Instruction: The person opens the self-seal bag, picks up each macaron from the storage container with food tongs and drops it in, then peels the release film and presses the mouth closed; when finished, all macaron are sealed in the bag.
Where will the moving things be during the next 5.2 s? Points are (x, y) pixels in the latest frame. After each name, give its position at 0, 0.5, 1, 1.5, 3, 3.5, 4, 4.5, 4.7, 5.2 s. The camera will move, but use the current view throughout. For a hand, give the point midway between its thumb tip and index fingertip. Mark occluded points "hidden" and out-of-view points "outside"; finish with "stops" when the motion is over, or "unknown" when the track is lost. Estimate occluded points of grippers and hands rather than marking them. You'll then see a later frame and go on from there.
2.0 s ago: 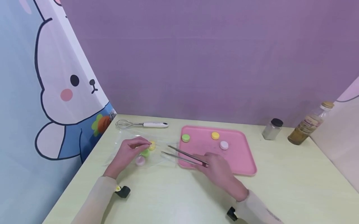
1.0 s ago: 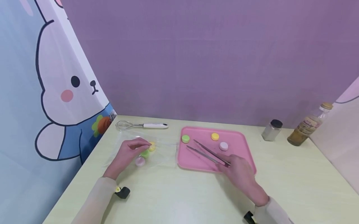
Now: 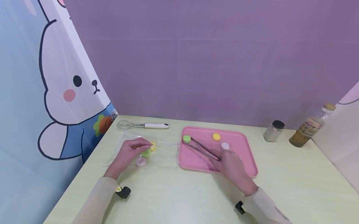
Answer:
metal food tongs: (203, 150) (203, 150) (204, 150) (209, 152) (178, 167) (173, 167) (178, 167) (193, 169) (198, 171) (226, 168)
green macaron: (187, 139) (187, 138) (187, 139) (188, 140) (153, 161) (150, 162) stops
left hand: (149, 146) (149, 146) (149, 146) (149, 146) (154, 151) stops
right hand: (209, 156) (208, 155) (209, 156) (212, 159) (185, 170) (182, 170) (185, 171) (200, 174) (207, 175) (234, 174)

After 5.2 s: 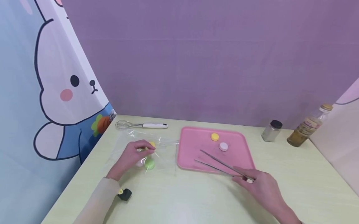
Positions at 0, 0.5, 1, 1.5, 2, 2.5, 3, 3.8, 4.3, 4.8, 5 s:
metal food tongs: (224, 167) (245, 164) (248, 161) (246, 160) (245, 162) (234, 165) (208, 169) (179, 160) stops
pale purple macaron: (223, 146) (223, 146) (223, 146) (223, 147) (222, 148) (208, 149) (183, 157) (156, 154) stops
right hand: (232, 173) (251, 173) (254, 169) (251, 167) (250, 168) (240, 171) (215, 175) (185, 165) (180, 165) (181, 166) (183, 166)

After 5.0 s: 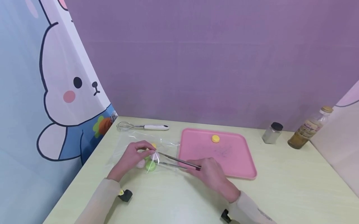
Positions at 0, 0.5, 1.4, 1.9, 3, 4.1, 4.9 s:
metal food tongs: (179, 162) (187, 163) (230, 161) (239, 157) (235, 152) (202, 165) (182, 157)
yellow macaron: (215, 139) (215, 139) (215, 139) (215, 139) (216, 139) (177, 155) (162, 149)
right hand: (184, 167) (195, 169) (236, 167) (246, 163) (238, 157) (208, 172) (187, 163)

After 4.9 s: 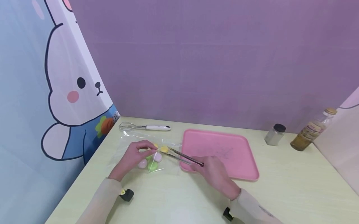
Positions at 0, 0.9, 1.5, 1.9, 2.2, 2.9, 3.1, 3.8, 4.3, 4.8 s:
metal food tongs: (185, 157) (188, 160) (225, 168) (260, 174) (283, 177) (295, 179) (296, 178) (298, 180) (300, 182) (305, 189)
right hand: (189, 164) (194, 165) (233, 174) (268, 182) (291, 185) (303, 186) (303, 186) (306, 190) (305, 190) (272, 190)

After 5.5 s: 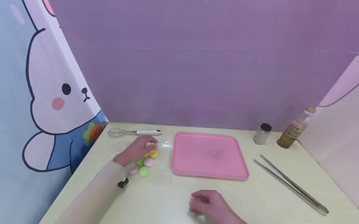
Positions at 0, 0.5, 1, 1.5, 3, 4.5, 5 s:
clear self-seal bag: (142, 159) (142, 160) (142, 159) (145, 159) (196, 171) (212, 170) (212, 171)
green macaron: (144, 172) (144, 172) (144, 172) (147, 173) (211, 189) (230, 192) (230, 192)
pale purple macaron: (149, 162) (149, 162) (149, 162) (151, 163) (196, 182) (217, 192) (216, 192)
yellow macaron: (154, 154) (154, 154) (154, 154) (154, 155) (183, 182) (205, 188) (204, 189)
left hand: (155, 144) (160, 139) (163, 142) (159, 141) (171, 147) (187, 153) (188, 155)
right hand: (190, 200) (163, 190) (159, 178) (161, 179) (228, 160) (248, 149) (251, 148)

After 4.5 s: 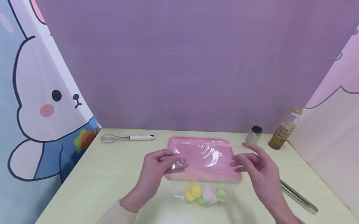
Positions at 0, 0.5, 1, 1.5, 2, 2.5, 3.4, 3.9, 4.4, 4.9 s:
clear self-seal bag: (203, 172) (203, 173) (198, 175) stops
pale purple macaron: (208, 194) (206, 194) (207, 194) (206, 195) (205, 196) (205, 197) (202, 201) (202, 202) (202, 199) (204, 197)
left hand: (179, 157) (179, 159) (181, 160) (181, 161) (182, 163) (183, 163) (184, 166) (185, 167) (184, 166) (183, 163)
right hand: (238, 150) (240, 149) (196, 149) (180, 148) (181, 151) (182, 151) (183, 147) (185, 146) (188, 139) (198, 131)

